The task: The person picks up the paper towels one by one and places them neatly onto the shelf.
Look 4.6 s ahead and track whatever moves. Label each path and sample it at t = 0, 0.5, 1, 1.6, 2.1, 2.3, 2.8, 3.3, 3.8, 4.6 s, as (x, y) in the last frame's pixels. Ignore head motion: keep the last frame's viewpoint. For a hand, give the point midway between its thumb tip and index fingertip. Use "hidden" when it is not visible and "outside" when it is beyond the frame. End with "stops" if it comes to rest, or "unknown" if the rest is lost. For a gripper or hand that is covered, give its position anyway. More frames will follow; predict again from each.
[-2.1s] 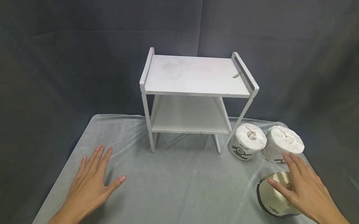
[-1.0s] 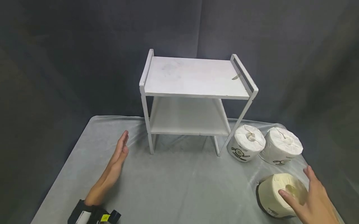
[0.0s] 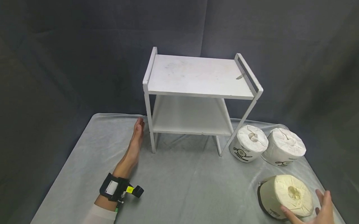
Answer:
cream-yellow wrapped paper roll: (286, 197) (286, 197) (286, 197) (284, 196) (284, 195) (284, 196) (283, 195) (283, 195) (280, 187) (258, 169)
left hand: (143, 120) (147, 117) (148, 114) stops
right hand: (297, 193) (294, 196) (291, 195) (290, 194) (286, 191) (281, 189) (279, 188) (281, 189) (275, 185) (263, 165)

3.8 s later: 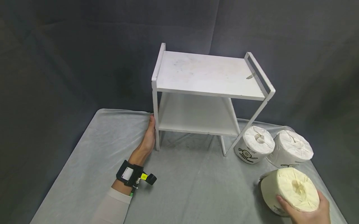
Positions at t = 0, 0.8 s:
cream-yellow wrapped paper roll: (289, 192) (270, 172)
right hand: (281, 187) (270, 167)

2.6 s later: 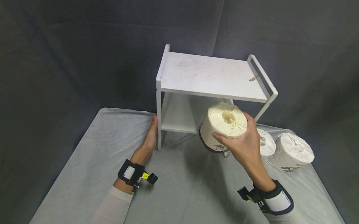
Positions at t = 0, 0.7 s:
cream-yellow wrapped paper roll: (223, 127) (213, 115)
right hand: (225, 123) (214, 109)

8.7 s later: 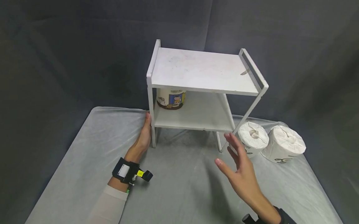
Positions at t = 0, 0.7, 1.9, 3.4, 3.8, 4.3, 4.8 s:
right hand: (221, 144) (251, 151) (260, 150) (247, 138) stops

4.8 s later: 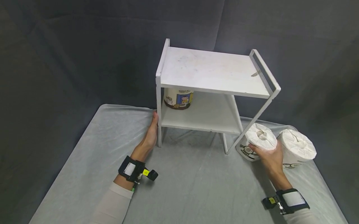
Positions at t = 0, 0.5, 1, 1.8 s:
white wrapped paper roll with black print: (256, 142) (258, 142) (262, 144) (268, 151)
right hand: (254, 139) (257, 138) (261, 141) (267, 149)

